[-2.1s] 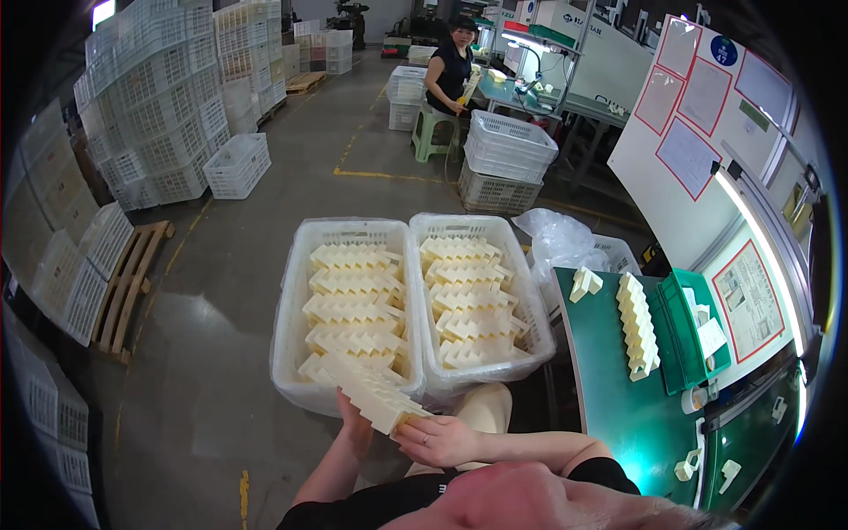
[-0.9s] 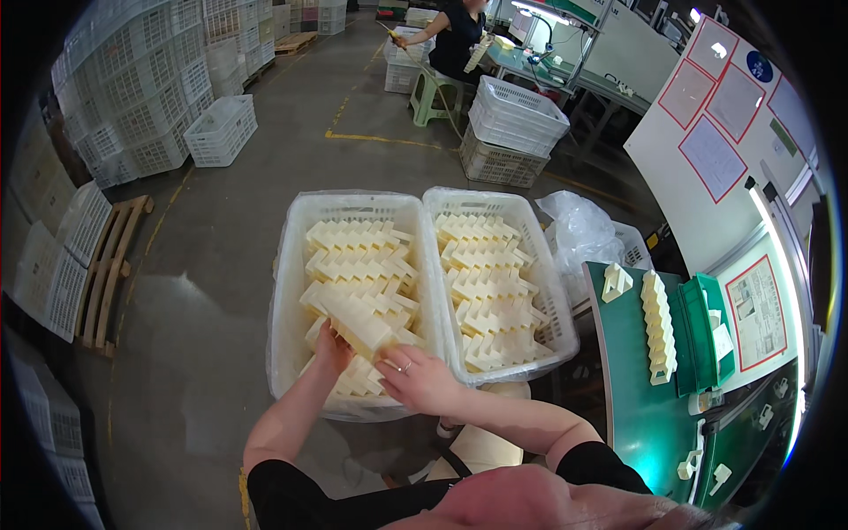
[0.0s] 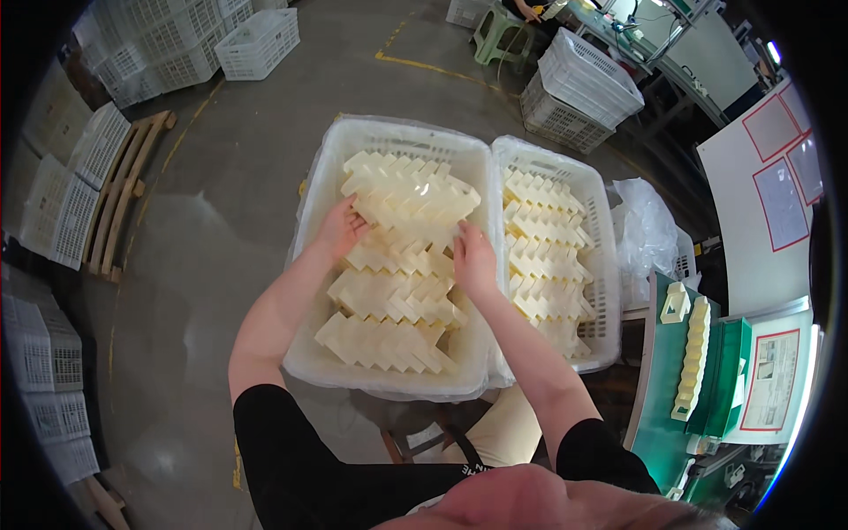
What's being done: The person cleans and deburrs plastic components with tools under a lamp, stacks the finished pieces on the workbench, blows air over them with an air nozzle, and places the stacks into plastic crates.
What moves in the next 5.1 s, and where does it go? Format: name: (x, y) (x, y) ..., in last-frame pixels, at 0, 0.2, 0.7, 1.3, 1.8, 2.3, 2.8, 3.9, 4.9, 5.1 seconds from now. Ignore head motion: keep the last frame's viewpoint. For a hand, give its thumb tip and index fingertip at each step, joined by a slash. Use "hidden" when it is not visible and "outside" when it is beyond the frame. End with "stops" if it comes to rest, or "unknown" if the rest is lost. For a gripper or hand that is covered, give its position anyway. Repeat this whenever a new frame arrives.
stack of cream plastic corner pieces: (413, 205) (412, 194) (418, 166) stops
left hand: (353, 197)/(366, 200) (349, 189)/(364, 190) (380, 176)/(384, 175) (354, 179)/(357, 173) (364, 211)/(359, 189) (484, 239)/(495, 219) unknown
right hand: (459, 242)/(461, 229) (453, 220)/(460, 206) (460, 175)/(472, 171) (337, 214)/(321, 181) (620, 391)/(625, 380) (630, 450)/(640, 442) (626, 447)/(636, 439) (615, 452)/(626, 443) (615, 463)/(622, 453) (614, 461)/(615, 453)

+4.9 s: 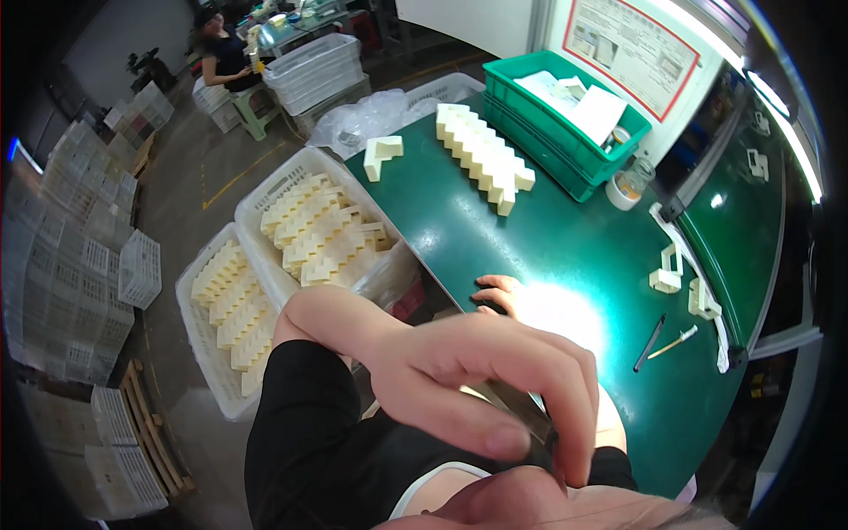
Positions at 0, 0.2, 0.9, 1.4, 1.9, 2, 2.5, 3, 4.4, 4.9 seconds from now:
stack of cream plastic corner pieces: (486, 158) (486, 158) (486, 158) (486, 158) (480, 157) (484, 155) (538, 226) (545, 263) (539, 265) (534, 251)
left hand: (516, 445)/(563, 459) (513, 265)/(528, 269) (458, 179)/(464, 177) (460, 168)/(446, 149) (441, 141)/(431, 132) (445, 138)/(438, 130) (514, 216)/(491, 181) (524, 273)/(496, 216) (521, 276)/(498, 223) (517, 275)/(498, 222)
right hand: (481, 312)/(478, 298) (480, 311)/(479, 304) (507, 286)/(502, 286) (507, 287)/(502, 287) (525, 228)/(527, 218) (525, 207)/(521, 203) (576, 270)/(559, 263) (576, 311)/(570, 297) (568, 280)/(564, 272) (569, 314)/(572, 308)

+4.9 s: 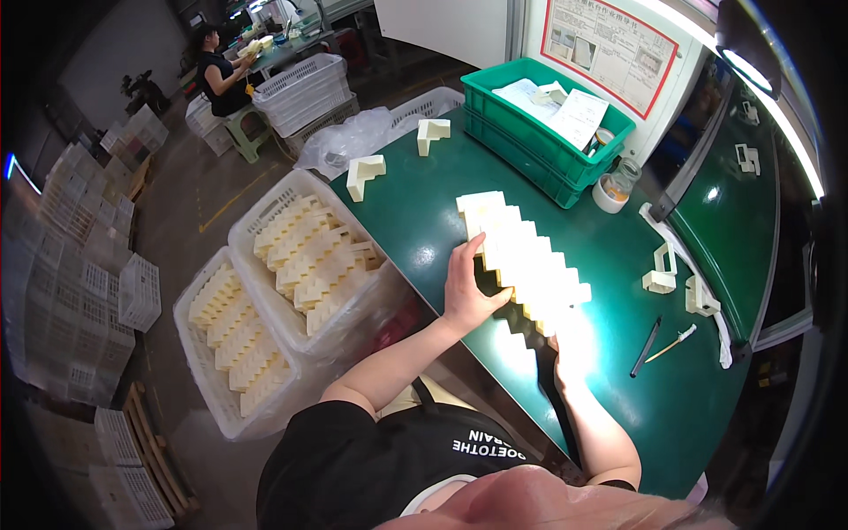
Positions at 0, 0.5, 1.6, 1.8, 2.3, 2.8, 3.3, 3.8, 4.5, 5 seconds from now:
stack of cream plastic corner pieces: (522, 262) (518, 261) (571, 252) (569, 248) (559, 256) (551, 261) (528, 278) stops
left hand: (508, 287)/(484, 236) (501, 288)/(473, 237) (545, 266)/(530, 198) (545, 264)/(527, 194) (527, 258)/(501, 190) (520, 252)/(498, 191) (483, 259)/(458, 215) (476, 267)/(455, 231) (472, 251)/(465, 226) (473, 256)/(464, 227)
right hand: (562, 324)/(566, 318) (550, 324)/(555, 312) (576, 327)/(568, 310) (572, 323)/(574, 302) (572, 325)/(567, 307) (574, 328)/(564, 320) (558, 325)/(563, 306) (562, 319)/(560, 311) (490, 296)/(486, 291) (505, 299)/(501, 292)

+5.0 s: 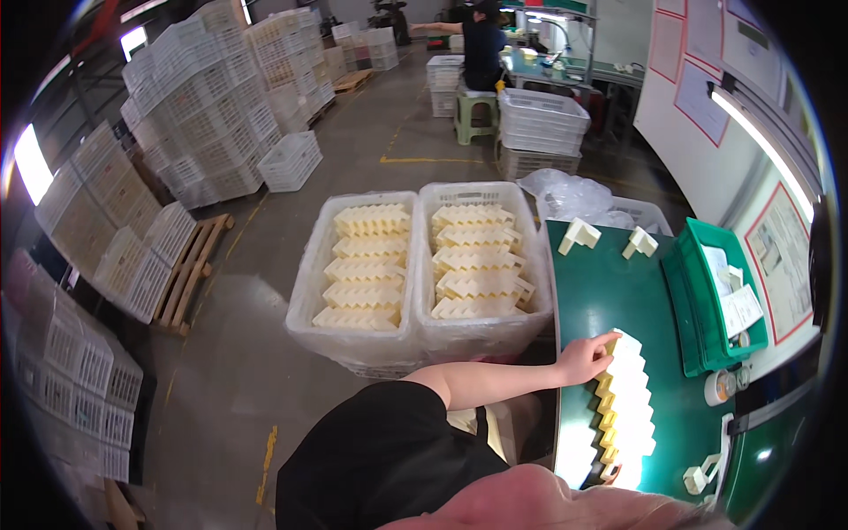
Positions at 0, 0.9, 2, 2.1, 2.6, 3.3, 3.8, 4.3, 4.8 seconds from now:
stack of cream plastic corner pieces: (624, 404) (626, 403) (625, 404) (625, 403) (626, 404) (627, 395) (613, 451) (604, 450) (603, 458)
right hand: (596, 409)/(596, 402) (597, 431)/(597, 426) (595, 438)/(596, 432) (595, 439)/(595, 433) (595, 442)/(595, 436) (586, 380)/(583, 373) (597, 511)/(597, 505) (590, 516)/(595, 508) outside/(583, 525)

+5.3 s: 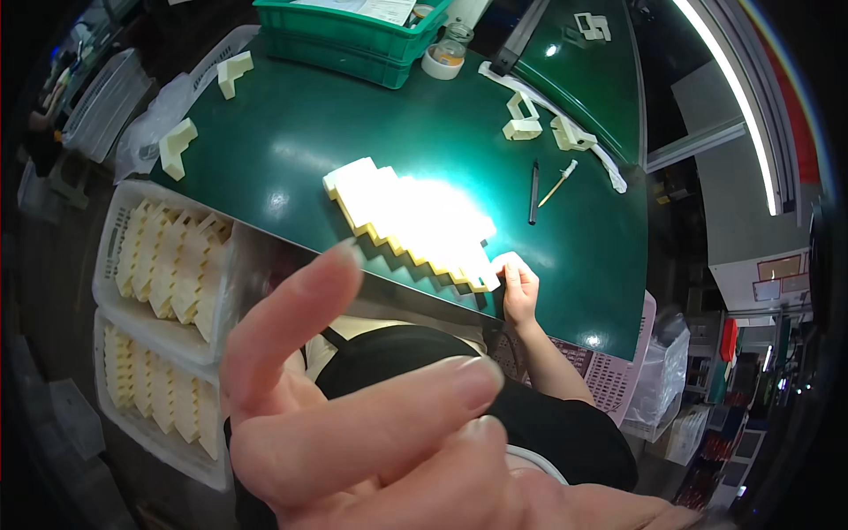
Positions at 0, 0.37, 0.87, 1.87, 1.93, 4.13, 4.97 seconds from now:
stack of cream plastic corner pieces: (413, 227) (407, 226) (408, 225) (397, 203) (402, 210) (468, 228) (507, 257)
left hand: (534, 442)/(552, 459) (412, 473)/(491, 510) outside/(478, 525) (619, 352)/(633, 389) (623, 370)/(634, 401) (421, 218)/(406, 171) (482, 258)/(486, 227)
right hand: (507, 263)/(494, 272) (505, 262)/(491, 275) (504, 262)/(489, 275) (513, 258)/(496, 270) (513, 258)/(497, 268) (512, 299)/(505, 297) (495, 318)/(493, 305)

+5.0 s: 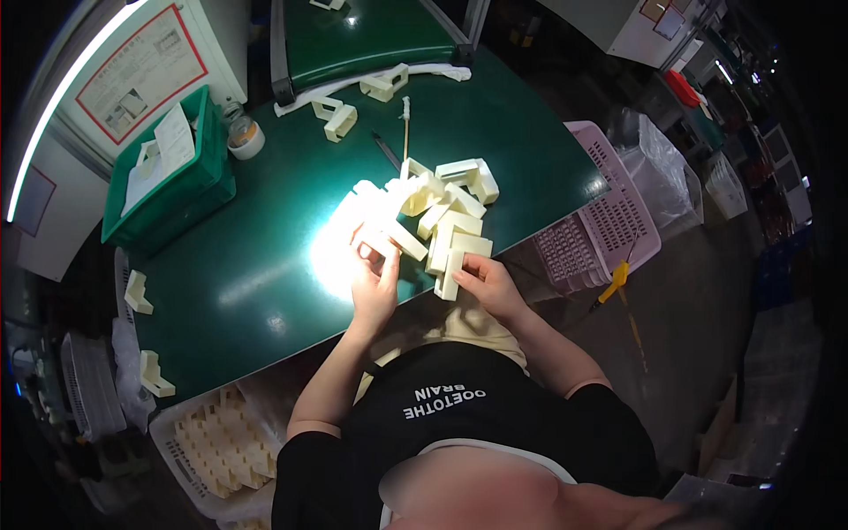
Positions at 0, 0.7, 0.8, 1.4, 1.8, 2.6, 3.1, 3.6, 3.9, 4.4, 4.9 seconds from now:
stack of cream plastic corner pieces: (413, 228) (406, 230) (407, 226) (401, 226) (389, 238) (352, 252) (352, 254) (351, 252) (356, 253) stops
cream plastic corner piece: (420, 184) (420, 184) (420, 184) (420, 184) (420, 184) (420, 184) (391, 161) (413, 220) (407, 234) stops
cream plastic corner piece: (472, 178) (472, 178) (472, 178) (472, 178) (472, 178) (472, 178) (472, 178) (472, 178) (472, 178) (440, 203) (429, 224)
left hand: (393, 250)/(373, 226) (404, 232)/(377, 208) (403, 228)/(378, 204) (410, 232)/(396, 208) (389, 264)/(366, 238) (335, 274)/(313, 258) (311, 287)/(287, 269) stops
right hand: (454, 277)/(445, 269) (443, 265)/(435, 256) (441, 262)/(435, 251) (454, 239)/(453, 224) (428, 237)/(453, 201) (389, 266)/(393, 231) (420, 167)/(416, 165) (421, 217)/(420, 223) (423, 199)/(420, 202) (462, 218)/(446, 203) (446, 231)/(433, 228)

